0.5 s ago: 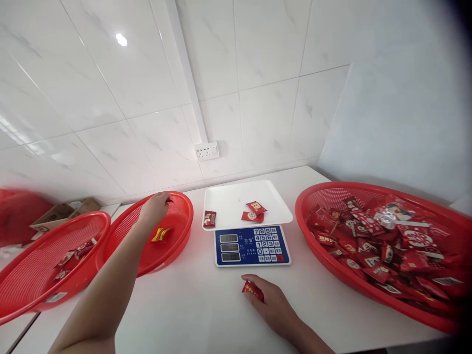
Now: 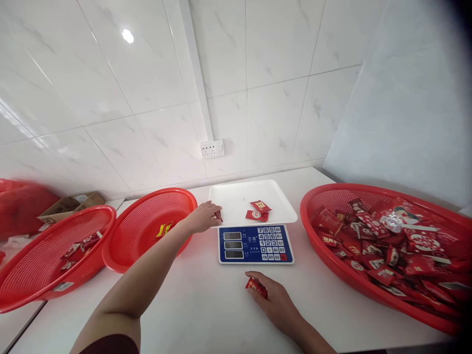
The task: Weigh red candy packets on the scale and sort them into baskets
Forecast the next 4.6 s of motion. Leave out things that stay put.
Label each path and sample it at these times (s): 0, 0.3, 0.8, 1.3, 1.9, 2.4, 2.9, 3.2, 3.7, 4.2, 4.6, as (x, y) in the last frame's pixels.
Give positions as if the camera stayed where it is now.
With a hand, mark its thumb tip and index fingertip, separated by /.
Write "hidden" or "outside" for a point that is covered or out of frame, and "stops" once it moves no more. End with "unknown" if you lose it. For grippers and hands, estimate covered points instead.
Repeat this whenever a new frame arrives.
small red candy with gold lettering: (257, 287) (256, 287) (255, 286) (256, 287) (256, 286) (264, 213) (283, 286) (300, 297) (272, 296) (191, 256) (142, 233)
dark red candy packet: (217, 215) (208, 200) hidden hidden hidden hidden hidden hidden hidden hidden hidden
pair of red packets with round white labels: (258, 210) (258, 210) (259, 210) (252, 200) (180, 229) stops
left hand: (219, 222)/(223, 213) (208, 205)/(214, 201) (246, 218)/(263, 207) (248, 208)/(255, 203) (177, 215)/(175, 204) (262, 283)/(266, 286) (283, 293)/(286, 291) (293, 324)/(307, 304) (264, 282)/(274, 292) (184, 233)/(186, 226) (291, 316)/(302, 320)
right hand: (251, 286)/(245, 273) (251, 286)/(246, 273) (252, 287)/(246, 273) (252, 288)/(246, 273) (252, 288)/(245, 273) (252, 228)/(265, 195) (354, 239)/(349, 216) (323, 233)/(320, 210) (321, 225)/(317, 212) (362, 230)/(354, 224) (334, 231)/(327, 219)

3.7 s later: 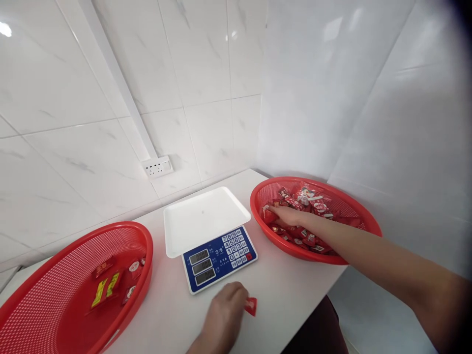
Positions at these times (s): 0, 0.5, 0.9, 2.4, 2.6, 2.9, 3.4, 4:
small red candy with gold lettering: (250, 306) (150, 311) (60, 315) stops
left hand: (240, 296)/(250, 301) (136, 285)/(138, 273) (269, 317)/(278, 314) (261, 306)/(269, 304) stops
right hand: (268, 218)/(263, 208) (292, 212)/(287, 209) (277, 220)/(271, 211) unknown

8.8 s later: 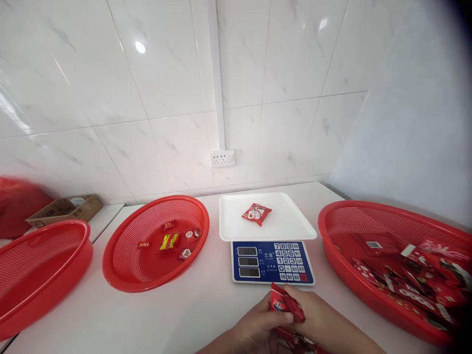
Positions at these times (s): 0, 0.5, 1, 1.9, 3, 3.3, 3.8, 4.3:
red packet with white stripes: (280, 300) (264, 297) (258, 294) (262, 301) (263, 302) (262, 303) (260, 300) (268, 310)
small red and white candy packet: hidden hidden (294, 319) (275, 224) (281, 226) stops
small dark red candy packet: (294, 308) (281, 310) (294, 292) (286, 207) (270, 226) (262, 230) stops
maroon packet with white characters: hidden hidden (271, 316) (276, 321) (277, 328) (277, 328) (274, 323) (283, 336)
maroon packet with white characters: hidden hidden (276, 298) (280, 306) (281, 309) (281, 308) (276, 296) (284, 302)
left hand: (295, 320)/(295, 300) (270, 298)/(276, 291) (260, 288)/(268, 284) (262, 291)/(270, 295) (267, 298)/(274, 300) (267, 297)/(273, 297) (264, 301)/(261, 274) (274, 312)/(269, 282)
right hand: (277, 318)/(274, 312) (264, 315)/(258, 282) (274, 282)/(269, 267) (274, 202)/(279, 199) (269, 233)/(265, 224) (258, 236)/(255, 232) (280, 297)/(267, 281) (287, 309)/(275, 301)

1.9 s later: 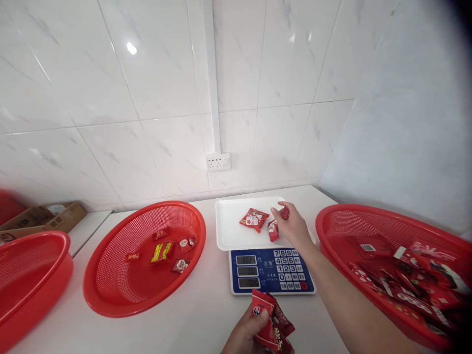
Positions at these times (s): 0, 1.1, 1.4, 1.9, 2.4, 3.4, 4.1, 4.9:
red packet with white stripes: (264, 317) (265, 318) (265, 319) (262, 316) (272, 327) (260, 310) (281, 333) (272, 319)
small dark red candy packet: (284, 212) (268, 232) (261, 237) stops
maroon packet with white characters: (280, 339) (282, 348) (282, 348) (279, 342) outside (282, 325) (285, 331) (288, 338)
maroon packet with white characters: (283, 321) (284, 324) (284, 323) (279, 310) (287, 316) (300, 307) outside hidden
left hand: (264, 306)/(272, 309) (270, 313)/(277, 315) (270, 312)/(276, 310) (268, 318)/(262, 285) (279, 330)/(270, 294) (250, 292)/(269, 286) (274, 315)/(281, 314) (269, 304)/(277, 303)
right hand: (272, 208)/(276, 204) (268, 240)/(263, 230) (258, 244)/(254, 239) (284, 312)/(269, 294) (292, 325)/(278, 315) (308, 313)/(294, 308) (283, 339)/(276, 303) outside/(343, 330)

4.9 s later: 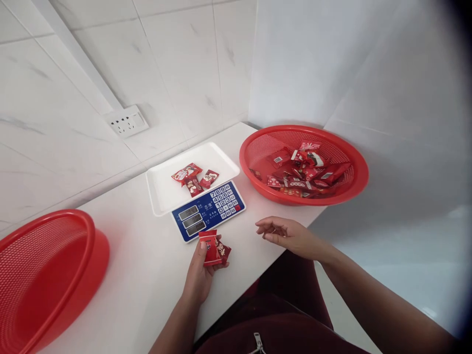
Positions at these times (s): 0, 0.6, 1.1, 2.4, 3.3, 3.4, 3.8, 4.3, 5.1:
left hand: (205, 240)/(215, 234) (215, 246)/(215, 233) (215, 247)/(217, 236) (211, 240)/(215, 232) stops
right hand: (264, 234)/(255, 227) (274, 229)/(268, 222) (273, 225)/(267, 224) (296, 193)/(274, 176) (280, 155)/(275, 153) (284, 149)/(280, 150) unknown

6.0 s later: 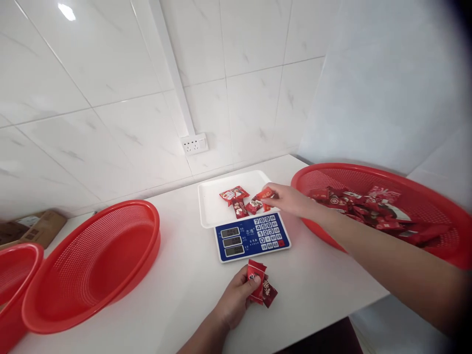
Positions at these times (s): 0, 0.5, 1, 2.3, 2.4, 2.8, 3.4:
red packet with white stripes: (256, 280) (250, 281) (251, 285) (263, 305) (263, 305) (265, 310) (259, 307)
maroon packet with white characters: (268, 292) (266, 288) (264, 290) (224, 214) stops
orange-red candy with gold lettering: (265, 195) (275, 197) (299, 288) (292, 287) (292, 287) (291, 280) (279, 254)
left hand: (259, 276)/(262, 268) (252, 276)/(257, 265) (252, 283)/(256, 272) (266, 299)/(270, 300) (265, 298)/(269, 300) (261, 291)/(270, 294) (261, 302)/(265, 296)
right hand: (262, 199)/(263, 199) (266, 202)/(268, 201) (298, 281)/(289, 268) (289, 285)/(282, 279) (289, 284)/(281, 275) (288, 278)/(278, 262) (276, 257)/(266, 245)

